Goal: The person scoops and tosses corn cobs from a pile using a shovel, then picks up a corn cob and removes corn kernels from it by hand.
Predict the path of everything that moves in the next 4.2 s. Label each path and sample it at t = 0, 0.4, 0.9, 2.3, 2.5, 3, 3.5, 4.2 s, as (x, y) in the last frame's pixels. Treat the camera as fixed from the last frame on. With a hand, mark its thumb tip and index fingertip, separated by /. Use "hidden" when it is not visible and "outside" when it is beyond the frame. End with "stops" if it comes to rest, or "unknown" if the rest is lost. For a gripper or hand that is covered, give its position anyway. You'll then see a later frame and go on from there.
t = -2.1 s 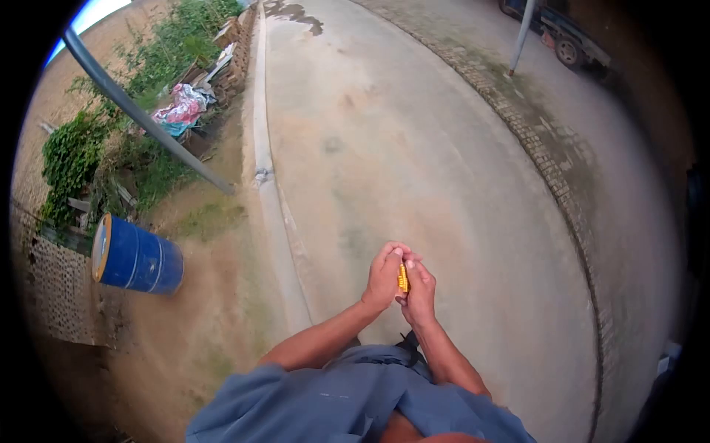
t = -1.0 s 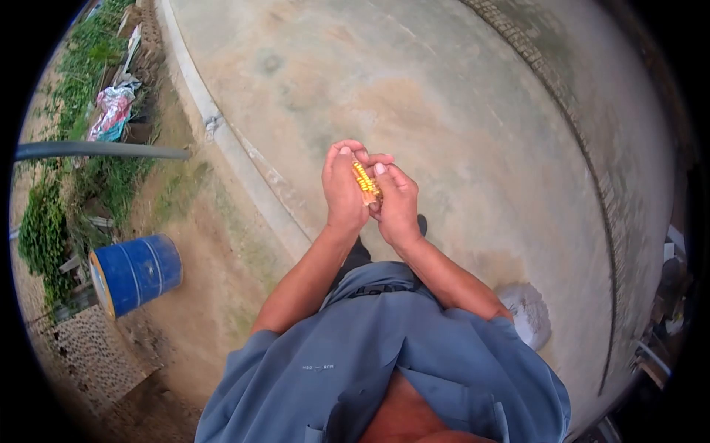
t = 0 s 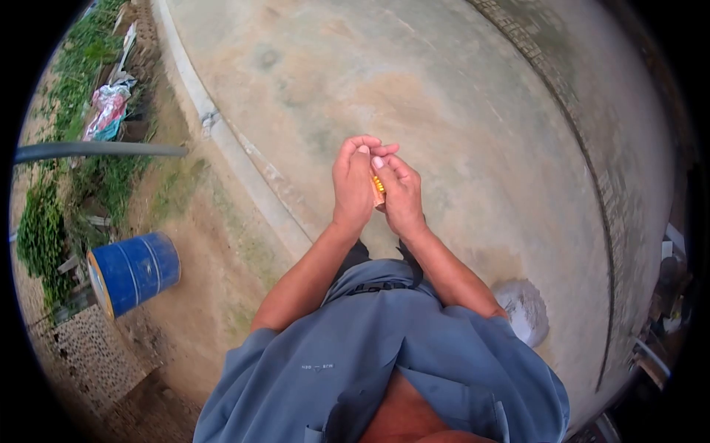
small reddish corn cob: (376, 185) (379, 188) (380, 187) (424, 184) (419, 185) (405, 179) (400, 174) (393, 174)
handful of yellow corn kernels: hidden hidden hidden hidden (432, 189) (430, 189) (418, 201) hidden
left hand: (364, 149)/(376, 144) (366, 150)/(377, 143) (367, 141)/(379, 133) (421, 171)/(425, 154) (416, 172)/(422, 160) (398, 165)/(412, 157) (386, 154)/(408, 154) (375, 152)/(398, 151)
right hand: (380, 158)/(370, 168) (382, 159)/(369, 159) (381, 161)/(371, 172) (442, 162)/(420, 170) (438, 162)/(419, 164) (436, 168)/(422, 174) (419, 171)/(408, 180) (408, 171)/(397, 177)

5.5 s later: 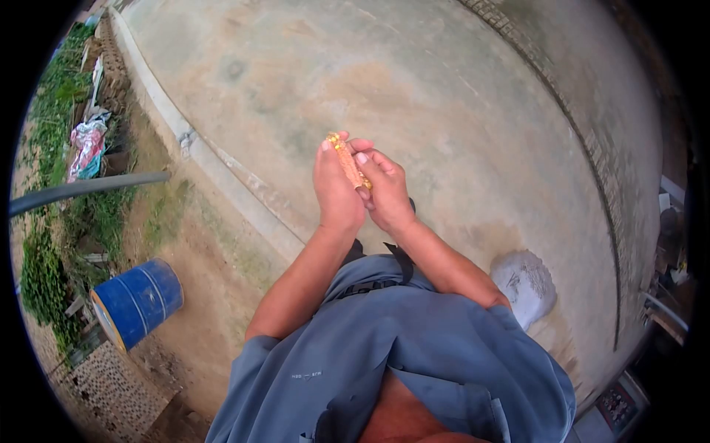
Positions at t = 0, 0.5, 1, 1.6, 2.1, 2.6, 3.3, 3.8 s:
small reddish corn cob: (347, 162) (349, 163) (354, 181) (355, 185) (353, 185) (356, 188) (429, 151) (412, 107)
handful of yellow corn kernels: (366, 182) (375, 178) (371, 176) (372, 162) (368, 169) (369, 176) (448, 144) (466, 91)
left hand: (325, 143)/(347, 135) (324, 144)/(344, 134) (340, 157)/(347, 146) (341, 159)/(351, 146) (335, 160)/(349, 145) (337, 162)/(353, 147) (415, 121)/(428, 114) (395, 87)/(413, 82)
right hand: (363, 155)/(353, 164) (372, 151)/(361, 160) (366, 149)/(357, 157) (357, 152)/(352, 159) (357, 154)/(350, 159) (361, 156)/(353, 161) (444, 119)/(437, 125) (466, 71)/(458, 77)

